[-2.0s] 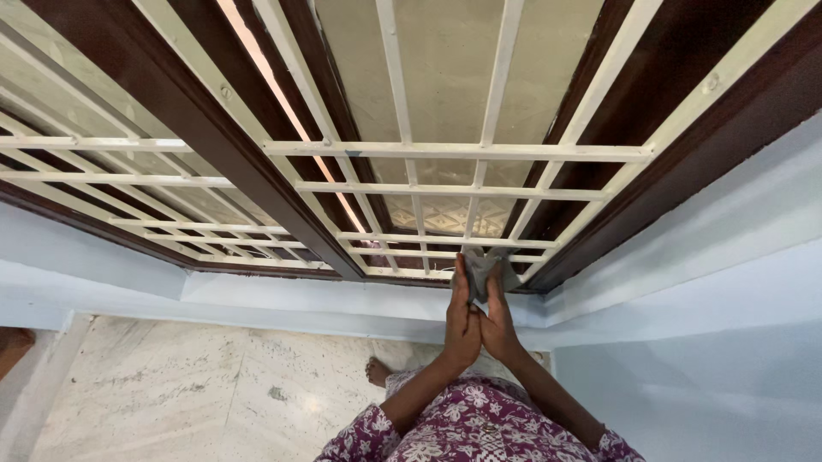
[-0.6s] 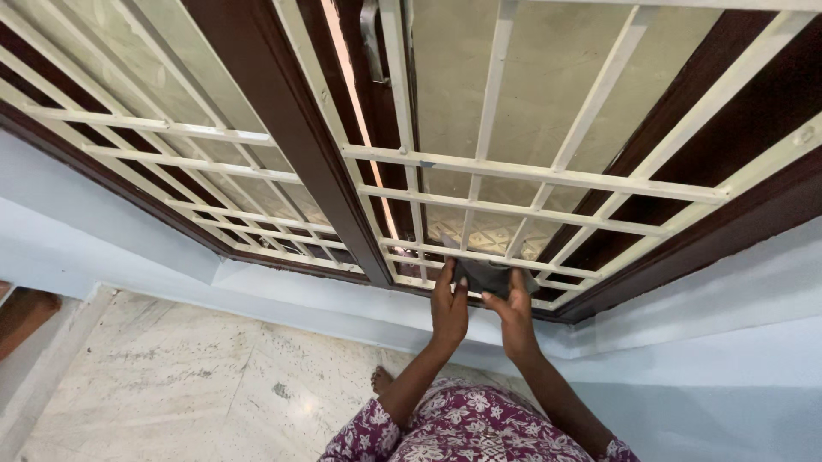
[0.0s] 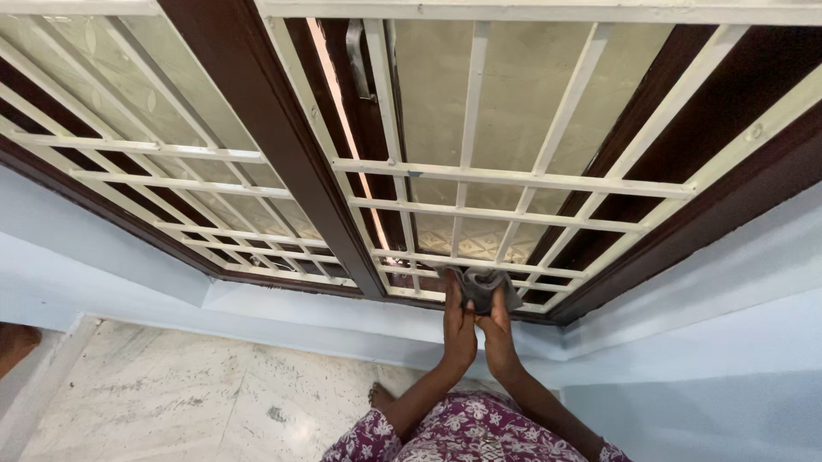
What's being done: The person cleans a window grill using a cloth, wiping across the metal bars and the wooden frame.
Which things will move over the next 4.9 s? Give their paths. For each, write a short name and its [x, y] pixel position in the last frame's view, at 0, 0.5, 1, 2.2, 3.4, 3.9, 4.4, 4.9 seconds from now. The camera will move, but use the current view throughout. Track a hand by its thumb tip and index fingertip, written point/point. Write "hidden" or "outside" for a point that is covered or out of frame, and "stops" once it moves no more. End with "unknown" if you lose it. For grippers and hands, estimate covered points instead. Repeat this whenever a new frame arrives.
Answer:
grey cloth: [479, 286] [466, 284] [459, 284] [435, 333] [457, 304] [456, 288] [441, 294] [440, 298]
left hand: [469, 300]/[453, 272] [459, 296]/[456, 274] [460, 298]/[455, 275] [416, 325]/[420, 316] [452, 322]/[458, 301] [445, 315]/[446, 277] [437, 314]/[430, 282] [436, 318]/[434, 281]
right hand: [477, 316]/[492, 275] [462, 310]/[457, 285] [460, 306]/[457, 293] [441, 327]/[430, 323] [453, 309]/[454, 299] [447, 298]/[450, 286] [435, 303]/[433, 293] [433, 309]/[436, 294]

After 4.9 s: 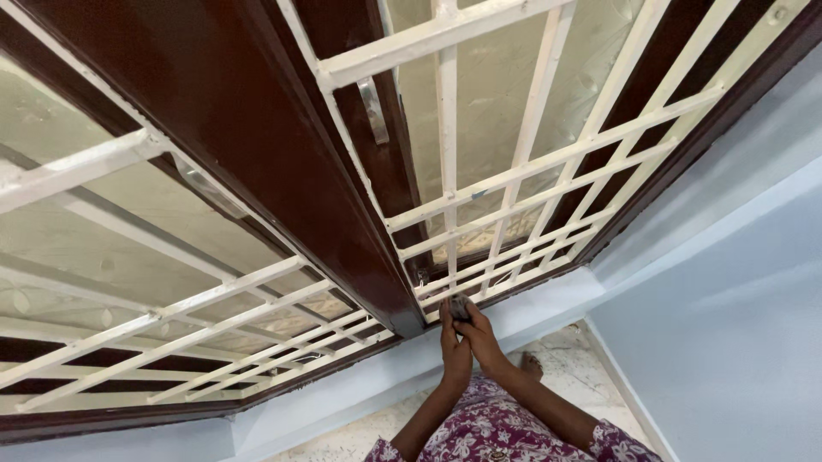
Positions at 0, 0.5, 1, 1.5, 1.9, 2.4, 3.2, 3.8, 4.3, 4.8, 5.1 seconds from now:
grey cloth: [459, 309] [463, 306] [460, 311] [502, 299] [488, 306] [490, 303] [494, 302] [491, 303] [523, 307] [512, 291] [507, 291]
left hand: [465, 329]/[444, 297] [469, 325]/[451, 293] [474, 325]/[451, 299] [500, 324]/[492, 292] [490, 319]/[491, 298] [490, 320]/[484, 294] [495, 317]/[494, 293] [495, 324]/[493, 303] [507, 316]/[503, 309] [521, 299]/[510, 282] [518, 302]/[501, 283]
right hand: [457, 323]/[452, 307] [463, 316]/[457, 305] [465, 323]/[456, 306] [510, 310]/[501, 296] [493, 314]/[479, 304] [496, 311]/[485, 303] [496, 305]/[487, 298] [496, 309]/[488, 306] [533, 303]/[530, 295] [516, 296]/[506, 283] [513, 300]/[502, 282]

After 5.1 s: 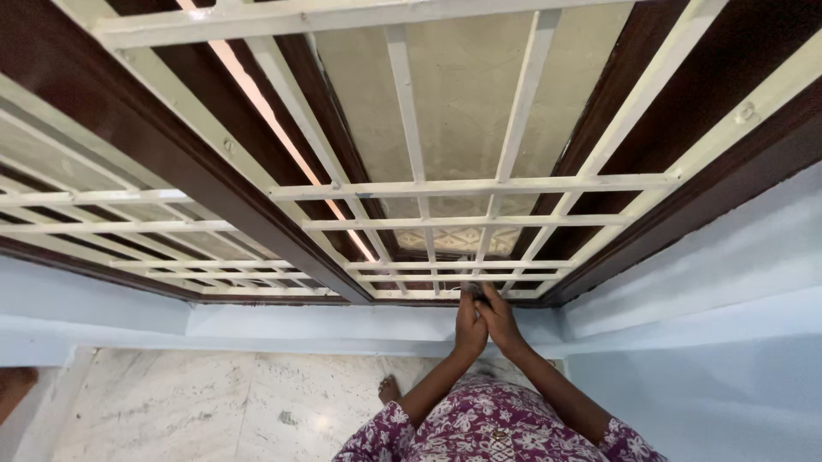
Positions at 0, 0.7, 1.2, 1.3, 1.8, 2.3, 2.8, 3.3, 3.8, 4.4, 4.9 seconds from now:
grey cloth: [477, 293] [474, 297] [479, 315] [495, 312] [504, 300] [506, 299] [502, 295] [467, 307] [436, 301] [427, 291] [427, 304]
left hand: [481, 307]/[474, 282] [487, 314]/[474, 293] [477, 326]/[470, 307] [484, 320]/[480, 306] [501, 321]/[496, 291] [510, 324]/[504, 300] [505, 329]/[489, 288] [471, 322]/[469, 307] [439, 304]/[440, 306] [419, 304]/[421, 289] [420, 310]/[428, 294]
right hand: [479, 303]/[476, 283] [479, 306]/[479, 284] [493, 320]/[485, 318] [509, 313]/[501, 308] [498, 312]/[512, 283] [503, 310]/[505, 286] [516, 308]/[518, 285] [481, 310]/[474, 291] [458, 316]/[447, 291] [430, 311]/[422, 297] [436, 315]/[430, 300]

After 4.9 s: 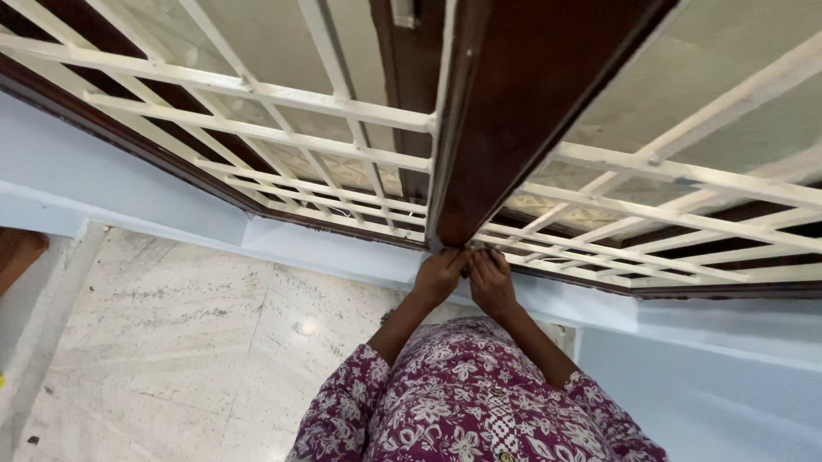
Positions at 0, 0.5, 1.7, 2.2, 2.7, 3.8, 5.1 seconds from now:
grey cloth: [467, 259] [444, 250] [446, 249] [445, 244] [441, 248] [412, 253] [431, 237]
left hand: [459, 264]/[471, 250] [422, 262]/[422, 256] [427, 273]/[426, 241] [431, 267]/[425, 227] [429, 271]/[426, 241] [393, 245]/[388, 248] [419, 256]/[408, 232]
right hand: [474, 272]/[472, 256] [452, 276]/[448, 266] [446, 280]/[443, 257] [444, 268]/[448, 241] [443, 280]/[444, 256] [436, 246]/[445, 249] [445, 262]/[462, 232]

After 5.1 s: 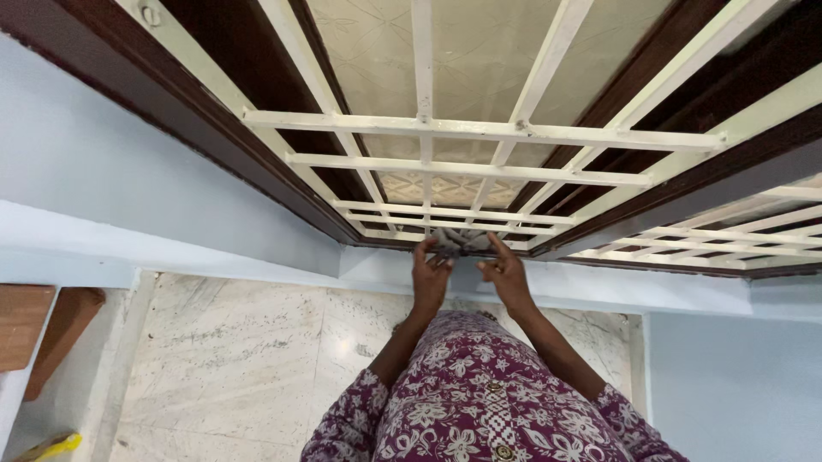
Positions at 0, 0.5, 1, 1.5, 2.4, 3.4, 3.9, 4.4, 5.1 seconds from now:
grey cloth: [461, 243] [462, 243] [453, 250] [435, 232] [472, 235] [475, 234] [464, 237] [465, 226] [465, 237]
left hand: [451, 264]/[436, 241] [462, 274]/[453, 242] [444, 263]/[444, 248] [425, 232]/[418, 225] [464, 227]/[455, 213] [466, 230]/[461, 216] [454, 229]/[445, 210] stops
right hand: [479, 267]/[492, 234] [469, 268]/[470, 241] [455, 261]/[457, 245] [452, 236]/[450, 223] [482, 224]/[485, 219] [488, 226]/[491, 219] [474, 230]/[479, 222] [475, 222]/[479, 215] [479, 229]/[485, 219]

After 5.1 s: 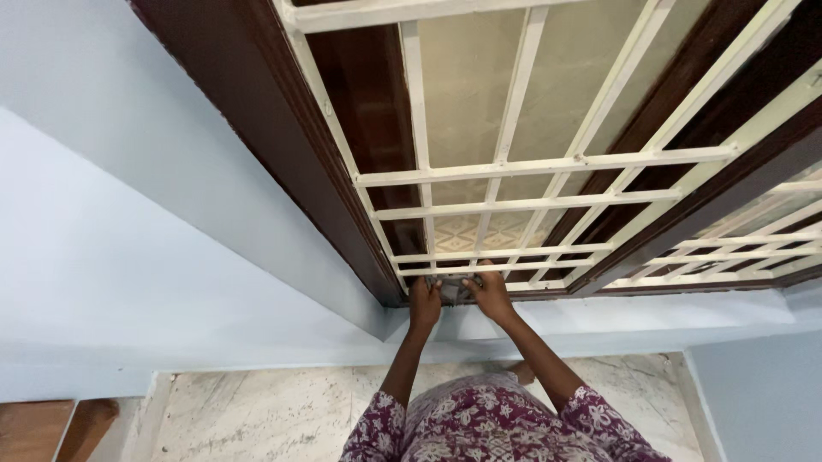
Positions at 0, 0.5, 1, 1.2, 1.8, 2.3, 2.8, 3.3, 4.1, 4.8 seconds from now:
grey cloth: [452, 290] [452, 287] [456, 286] [455, 284] [446, 286] [438, 284] [443, 283] [430, 282] [434, 283] [454, 287]
left hand: [440, 279]/[433, 266] [440, 280]/[431, 268] [442, 281]/[436, 274] [442, 277]/[434, 268] [418, 298]/[422, 282] [415, 292]/[415, 276] [422, 289]/[426, 282] [416, 286]/[418, 282] [424, 294]/[425, 285] [439, 293]/[443, 279]
right hand: [464, 281]/[469, 271] [464, 279]/[468, 274] [463, 280]/[466, 273] [466, 276]/[476, 272] [467, 288]/[464, 273] [460, 284]/[452, 269] [467, 285]/[458, 270] [444, 283]/[437, 270] [449, 292]/[443, 280] [467, 300]/[463, 284]

